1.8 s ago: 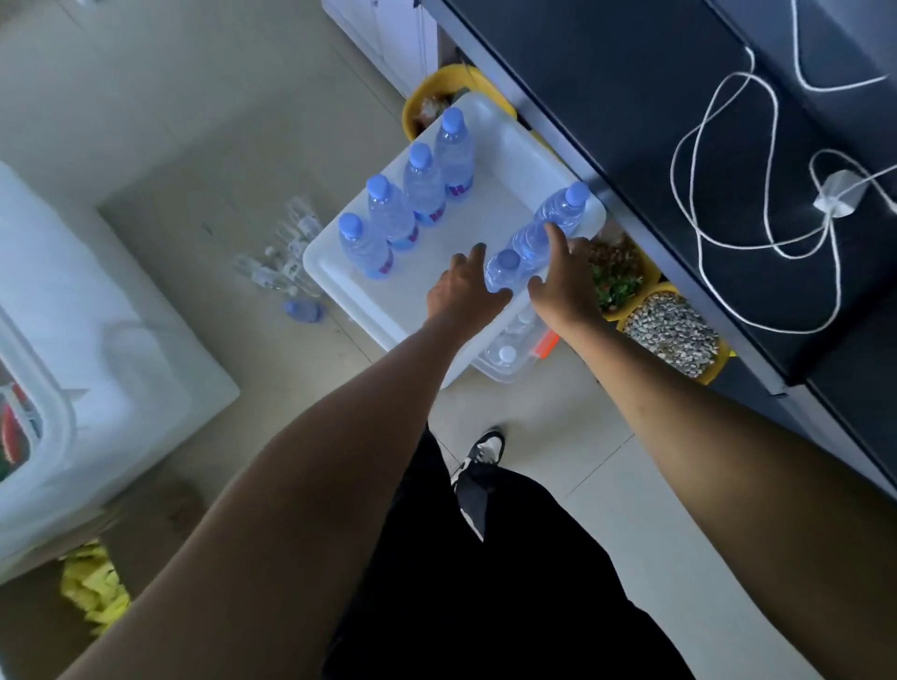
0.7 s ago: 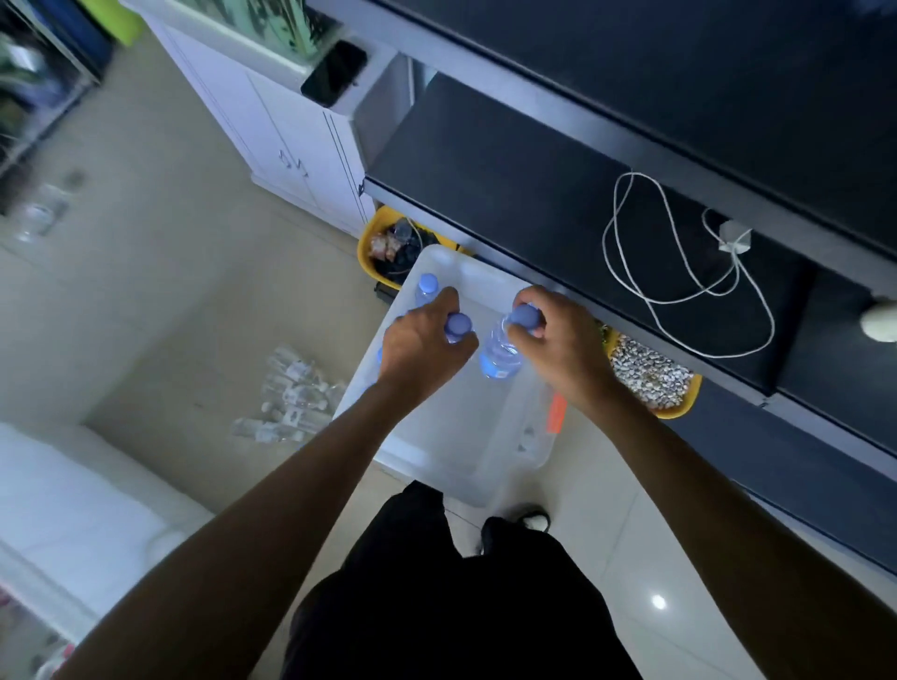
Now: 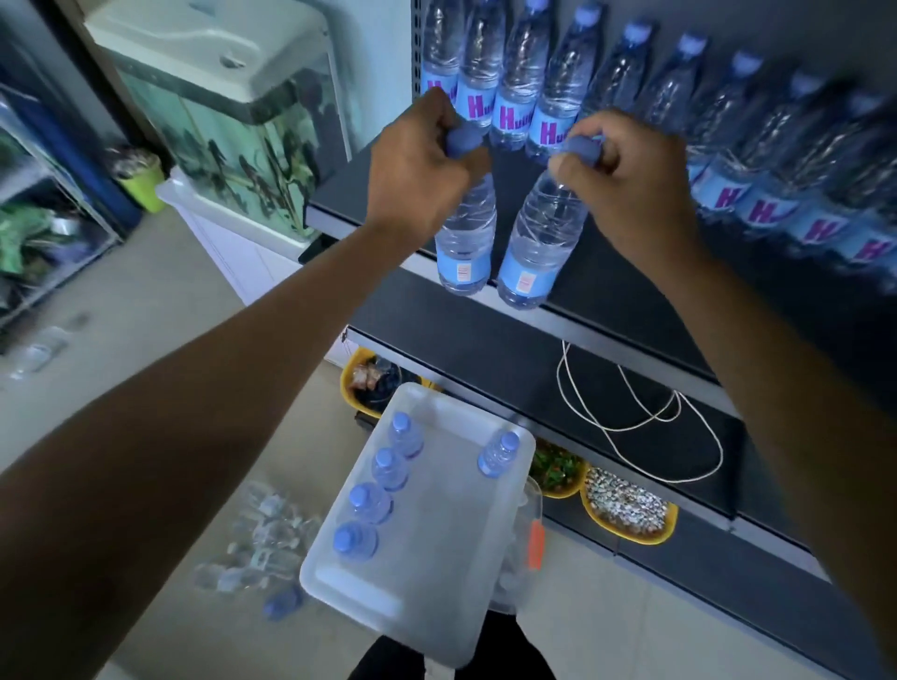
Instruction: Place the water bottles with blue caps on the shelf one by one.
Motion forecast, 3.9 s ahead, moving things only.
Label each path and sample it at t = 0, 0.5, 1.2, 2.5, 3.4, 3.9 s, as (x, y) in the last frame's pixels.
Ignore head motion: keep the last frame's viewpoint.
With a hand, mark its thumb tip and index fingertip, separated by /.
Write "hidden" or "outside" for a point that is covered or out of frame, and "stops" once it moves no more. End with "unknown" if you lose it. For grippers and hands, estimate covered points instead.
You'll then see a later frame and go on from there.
blue-capped water bottle: (465, 222) (485, 178) (479, 168) (450, 125) (423, 78) (422, 68)
blue-capped water bottle: (547, 229) (557, 182) (563, 170) (539, 158) (476, 86) (473, 78)
left hand: (477, 152)/(451, 147) (499, 102)/(484, 99) (481, 222)/(453, 193) (458, 195)/(427, 170) (424, 139)/(394, 121) (422, 137)/(400, 126)
right hand: (563, 152)/(569, 156) (584, 106)/(568, 95) (568, 180)/(603, 111) (524, 233)/(541, 205) (450, 153)/(481, 137) (444, 147)/(476, 138)

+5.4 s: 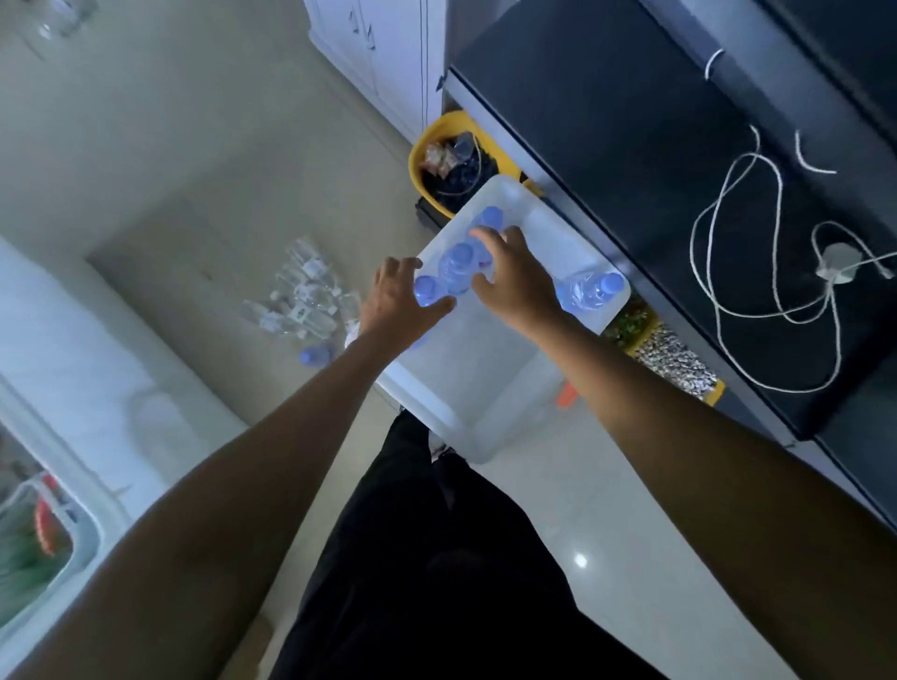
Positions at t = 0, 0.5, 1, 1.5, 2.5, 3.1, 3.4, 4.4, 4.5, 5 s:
blue-capped water bottle: (410, 320) (410, 320) (406, 322) (512, 166) outside outside outside outside outside outside
blue-capped water bottle: (428, 292) (428, 292) (447, 316) (594, 195) outside outside outside outside outside outside
left hand: (445, 307)/(419, 272) (403, 328)/(395, 309) (405, 313)/(386, 305) (574, 97)/(528, 82) outside outside outside outside outside outside
right hand: (480, 275)/(474, 239) (432, 302)/(432, 266) (457, 310)/(467, 308) (672, 153)/(688, 145) outside outside outside outside outside outside

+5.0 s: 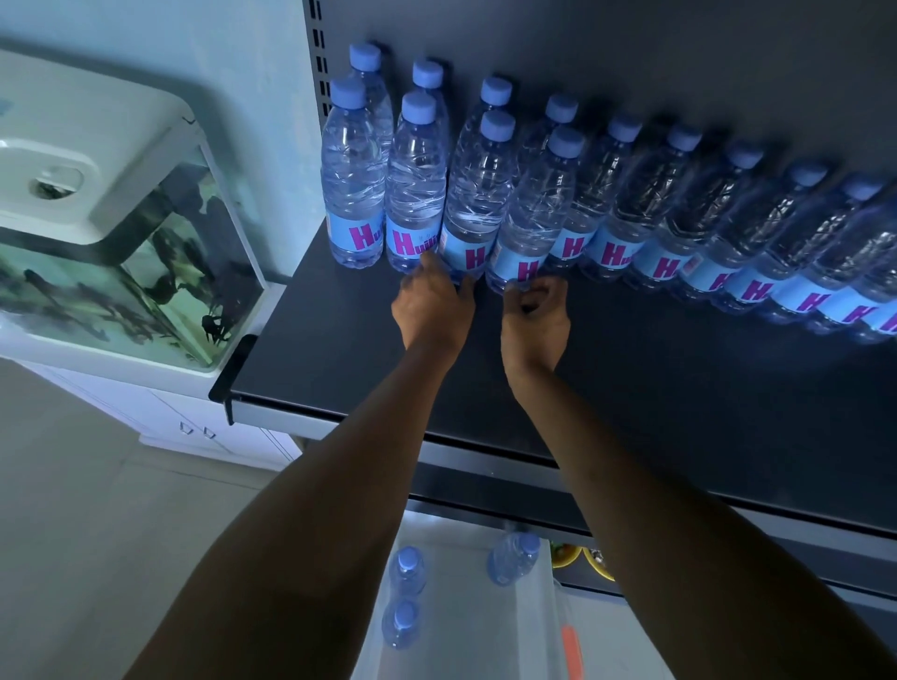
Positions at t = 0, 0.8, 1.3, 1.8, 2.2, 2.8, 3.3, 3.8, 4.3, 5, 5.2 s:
blue-capped water bottle: (537, 213) hidden hidden hidden hidden hidden (564, 224) stops
blue-capped water bottle: (401, 621) (401, 621) (401, 621) (406, 602) (416, 591) (412, 602) (410, 668) (500, 578) (571, 374) (559, 335) (567, 315)
blue-capped water bottle: (406, 571) (406, 571) (406, 571) (403, 560) (406, 542) (411, 554) (465, 672) (589, 580) (646, 367) (624, 333) (629, 318)
left hand: (466, 273)/(431, 262) (457, 400)/(445, 414) (429, 653)/(393, 634) (409, 635)/(389, 610) (417, 617)/(408, 588) (411, 628)/(401, 604) (420, 678)/(400, 673) (553, 550)/(506, 567) (618, 332)/(591, 323) (569, 429)/(523, 400) (570, 395)/(533, 378)
right hand: (516, 287)/(530, 290) (524, 350)/(530, 372) (431, 590)/(419, 560) (419, 589)/(405, 564) (425, 559)/(412, 533) (418, 579)/(415, 564) (470, 661)/(479, 653) (669, 581)/(671, 555) (727, 308)/(707, 319) (594, 435)/(622, 404) (596, 404)/(629, 378)

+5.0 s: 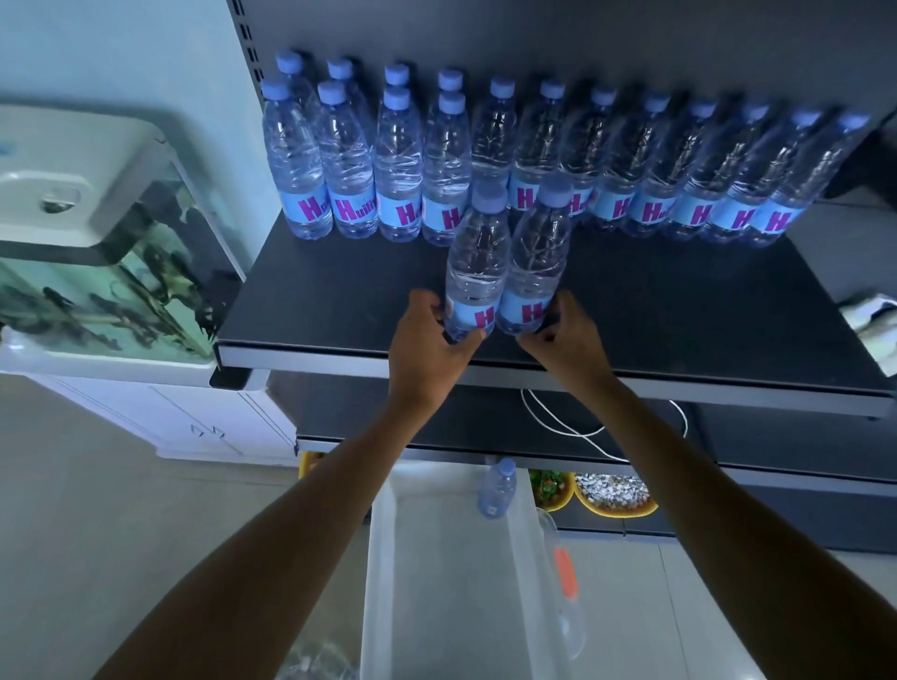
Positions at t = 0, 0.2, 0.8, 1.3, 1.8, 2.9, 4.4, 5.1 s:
blue-capped water bottle: (476, 262) (485, 245) (492, 184) (494, 174) (495, 172) hidden (512, 174) (512, 174)
blue-capped water bottle: (537, 258) (542, 244) (541, 189) (541, 177) (543, 176) hidden (551, 177) (551, 177)
blue-capped water bottle: (496, 489) (496, 489) (496, 489) (496, 489) (496, 489) (506, 476) (645, 402) (694, 279)
left hand: (485, 328)/(446, 311) (487, 305)/(455, 295) (484, 250)/(462, 257) (494, 235)/(463, 256) (481, 233)/(465, 259) (516, 493)/(486, 473) (680, 313)/(620, 356) (698, 245)/(680, 203)
right hand: (515, 337)/(536, 311) (515, 314)/(542, 291) (519, 257)/(550, 243) (518, 243)/(545, 231) (531, 245)/(554, 228) (510, 484)/(511, 451) (661, 360)/(643, 294) (657, 303)/(653, 262)

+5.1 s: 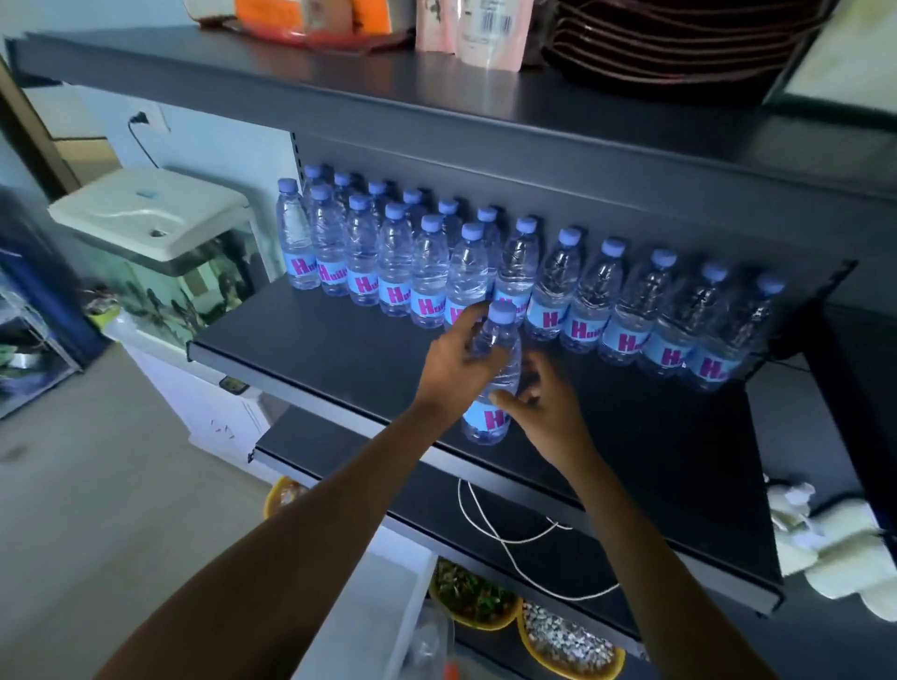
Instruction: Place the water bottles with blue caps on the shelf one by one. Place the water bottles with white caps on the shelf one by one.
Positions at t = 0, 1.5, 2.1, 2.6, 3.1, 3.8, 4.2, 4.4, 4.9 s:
blue-capped water bottle: (492, 376) (509, 290) (502, 298) hidden hidden hidden hidden hidden hidden
white plastic tub: (367, 617) (367, 617) (367, 617) (367, 617) (317, 620) outside outside outside outside
left hand: (506, 349)/(504, 313) (510, 349)/(500, 332) (405, 404)/(400, 393) (303, 665)/(261, 657) outside outside outside outside outside
right hand: (489, 396)/(507, 362) (494, 333)/(516, 321) (459, 400)/(481, 376) (352, 650)/(385, 628) outside outside outside outside outside

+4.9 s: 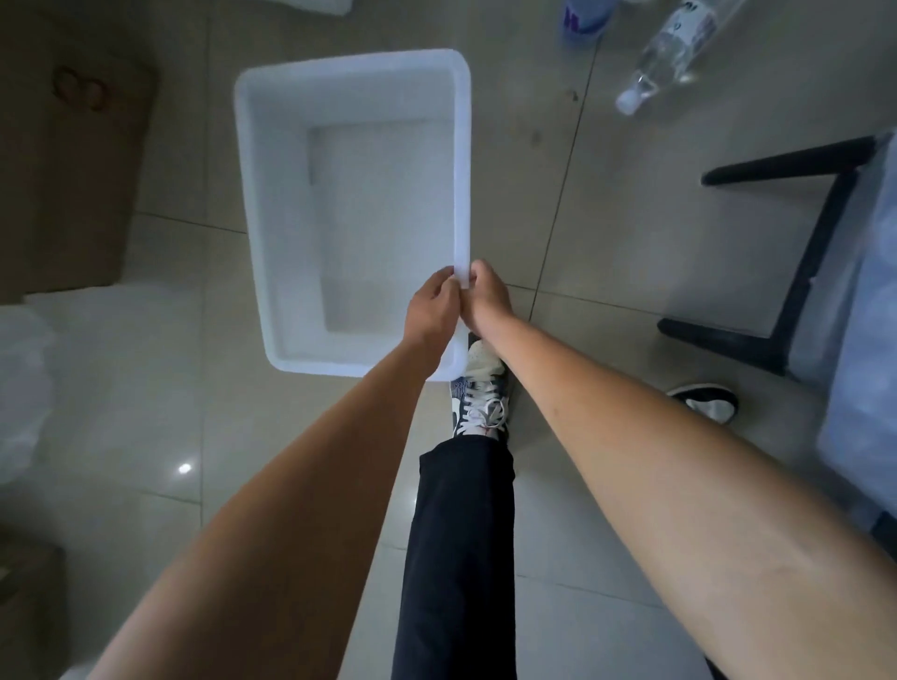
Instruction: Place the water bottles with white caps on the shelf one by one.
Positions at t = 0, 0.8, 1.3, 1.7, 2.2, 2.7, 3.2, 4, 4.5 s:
white plastic tub: (359, 213) (363, 184) (363, 184) (363, 184) (363, 184) (363, 184) hidden hidden hidden

